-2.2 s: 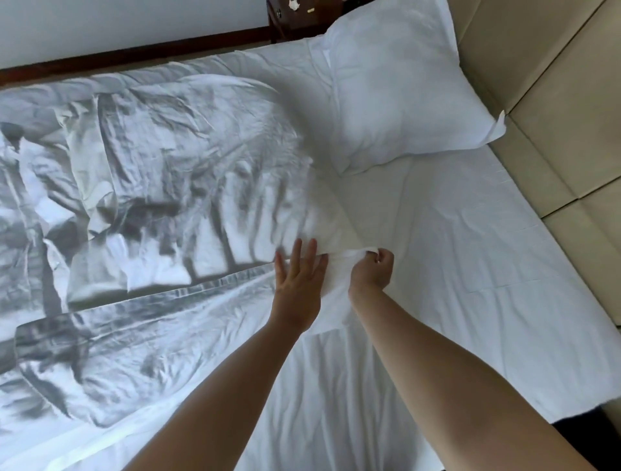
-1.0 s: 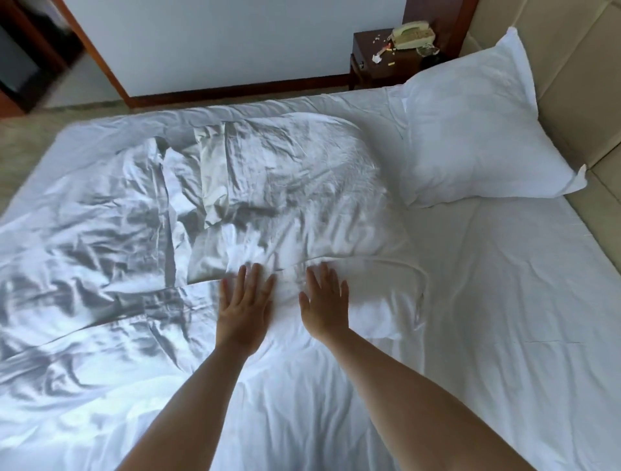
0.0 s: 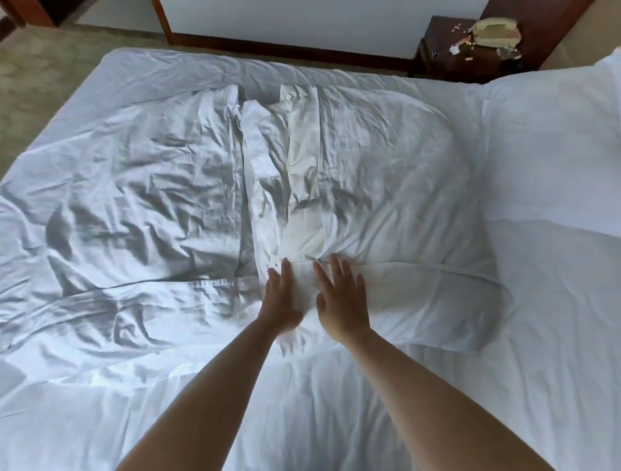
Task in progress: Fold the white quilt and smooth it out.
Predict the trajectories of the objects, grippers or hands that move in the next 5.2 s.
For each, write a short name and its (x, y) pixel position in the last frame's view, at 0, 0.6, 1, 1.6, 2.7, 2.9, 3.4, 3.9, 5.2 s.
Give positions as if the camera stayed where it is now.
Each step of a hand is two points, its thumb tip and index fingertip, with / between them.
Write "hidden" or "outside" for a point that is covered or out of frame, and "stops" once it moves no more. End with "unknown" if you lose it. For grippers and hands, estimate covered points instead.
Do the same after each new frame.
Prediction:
white quilt: (262, 228) (260, 227) (264, 216) (272, 216) (268, 223) (267, 228) (268, 235) (271, 240) (349, 226)
left hand: (302, 307)/(281, 260) (277, 268)/(283, 254) (277, 194)/(283, 207) (275, 213)/(284, 217) (274, 231)/(278, 222) (260, 273)/(270, 248) (278, 301)/(289, 290) (309, 303)/(317, 275) (468, 299)/(465, 271)
right hand: (321, 297)/(317, 262) (321, 270)/(328, 247) (295, 231)/(331, 199) (286, 241)/(301, 221) (317, 258)/(327, 253) (326, 272)/(342, 254) (343, 287)/(341, 291) (351, 293)/(345, 269) (498, 304)/(512, 310)

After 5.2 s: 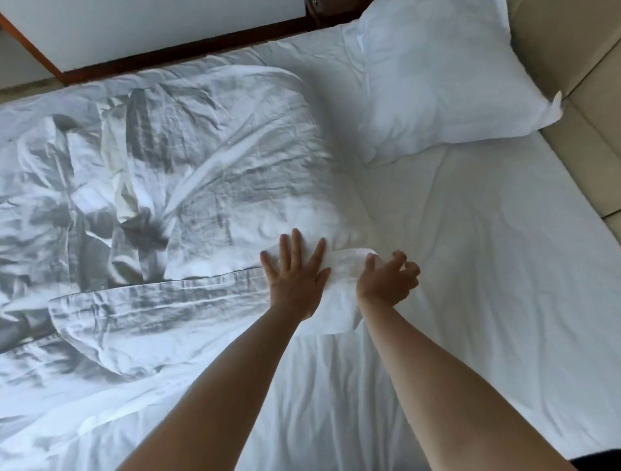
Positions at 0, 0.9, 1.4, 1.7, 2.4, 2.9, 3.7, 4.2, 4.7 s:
white quilt: (170, 233) (234, 212) (238, 206) (226, 205) (140, 223) outside outside outside outside
left hand: (326, 266)/(320, 237) (378, 241)/(370, 237) (372, 229)/(360, 229) (361, 236)/(359, 229) (268, 219)/(234, 205) outside/(48, 226) outside outside outside
right hand: (374, 257)/(394, 257) (386, 290)/(373, 278) (395, 243)/(392, 256) (374, 243)/(364, 265) (308, 210)/(320, 206) outside outside outside outside

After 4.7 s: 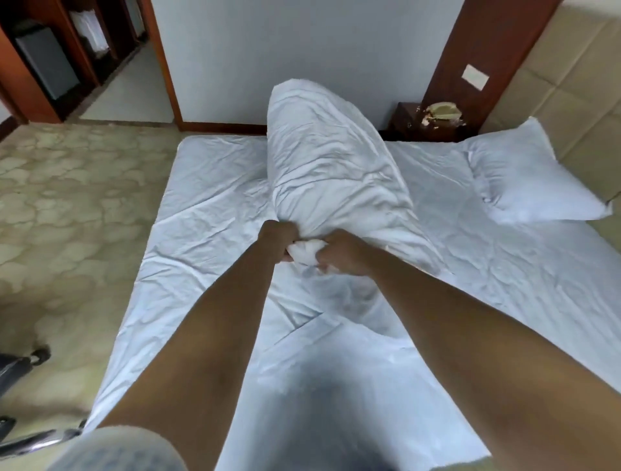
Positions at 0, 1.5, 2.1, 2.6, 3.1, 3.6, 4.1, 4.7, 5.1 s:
white quilt: (340, 204) (268, 235) (278, 217) (280, 193) (282, 201) (275, 166) (291, 190) (310, 212) (301, 225)
left hand: (291, 236)/(293, 235) (199, 284)/(211, 284) (246, 228)/(273, 213) (237, 198)/(267, 184) (248, 168)/(273, 152) (268, 133)/(290, 121) (288, 155)/(300, 155) (337, 165)/(343, 172) (316, 201)/(331, 192)
right hand: (321, 265)/(316, 267) (237, 350)/(251, 327) (249, 265)/(285, 249) (243, 229)/(279, 209) (249, 197)/(282, 177) (267, 151)/(273, 156) (270, 173)/(266, 177) (332, 189)/(345, 197) (314, 207)/(339, 212)

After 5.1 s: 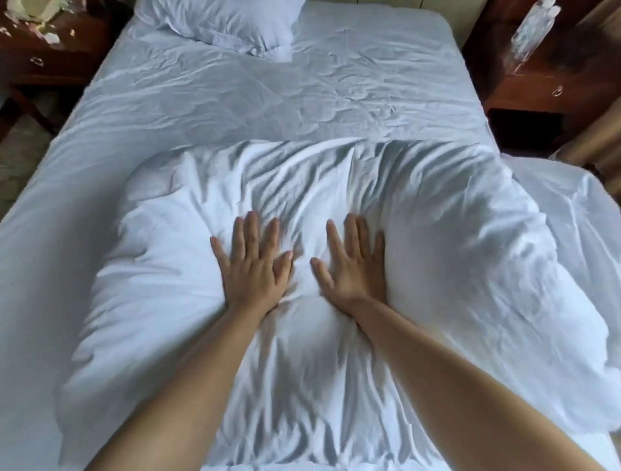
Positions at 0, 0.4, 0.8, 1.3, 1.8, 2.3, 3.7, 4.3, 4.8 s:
white quilt: (340, 291) (324, 295) (349, 300) (340, 297) (339, 293) (332, 303) (362, 305) (343, 304) (303, 317)
left hand: (286, 254)/(273, 223) (293, 276)/(283, 252) (300, 286)/(292, 266) (397, 265)/(395, 229) (381, 287)/(379, 257) (419, 294)/(412, 261) (286, 311)/(284, 273) (264, 345)/(269, 308) (176, 361)/(181, 325)
right hand: (315, 260)/(330, 222) (308, 279)/(323, 252) (325, 293)/(328, 260) (409, 274)/(429, 228) (391, 286)/(407, 258) (439, 303)/(457, 258) (305, 353)/(320, 307) (278, 363)/(301, 320) (194, 383)/(224, 332)

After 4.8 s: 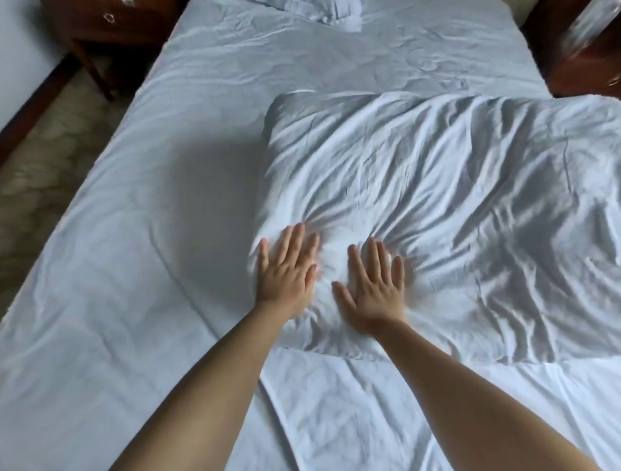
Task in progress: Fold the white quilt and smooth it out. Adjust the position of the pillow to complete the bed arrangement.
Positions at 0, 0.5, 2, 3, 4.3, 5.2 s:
white quilt: (446, 223) (461, 212) (439, 215) (538, 260) outside outside
left hand: (312, 266)/(311, 238) (293, 193)/(303, 182) (290, 262)/(288, 237) (533, 345)/(535, 291) outside outside
right hand: (337, 281)/(355, 244) (339, 195)/(348, 164) (300, 266)/(315, 236) (566, 353)/(568, 296) outside outside

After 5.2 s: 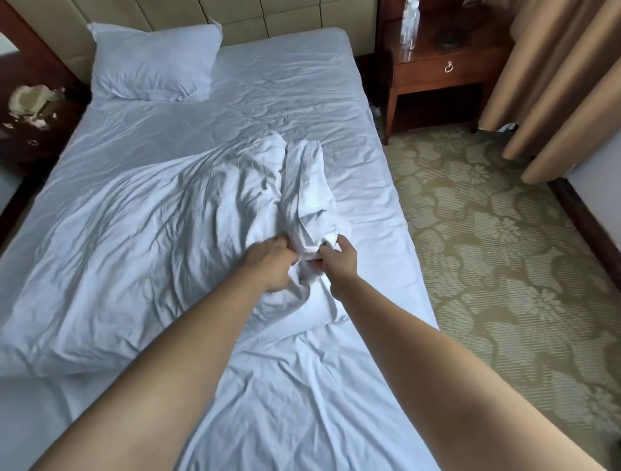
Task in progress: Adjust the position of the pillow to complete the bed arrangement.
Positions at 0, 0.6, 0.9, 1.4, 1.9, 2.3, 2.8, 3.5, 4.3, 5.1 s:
white quilt: (189, 257) (188, 251) (191, 252) (195, 250) (187, 249) (189, 243) (197, 239) (178, 245) (112, 299) (101, 281)
left hand: (293, 275)/(298, 260) (287, 261)/(284, 257) (299, 271)/(290, 271) (272, 215)/(261, 219) (285, 208)/(277, 218) (288, 225)/(282, 230) (275, 183)/(270, 183) (260, 227)/(263, 220) (116, 361)/(141, 335) outside/(16, 308)
right hand: (322, 252)/(319, 245) (293, 243)/(303, 249) (282, 273)/(281, 274) (300, 220)/(293, 216) (312, 230)/(307, 223) (281, 247)/(276, 247) (275, 203)/(279, 204) (285, 219)/(278, 230) (166, 323)/(197, 289) (22, 316)/(42, 295)

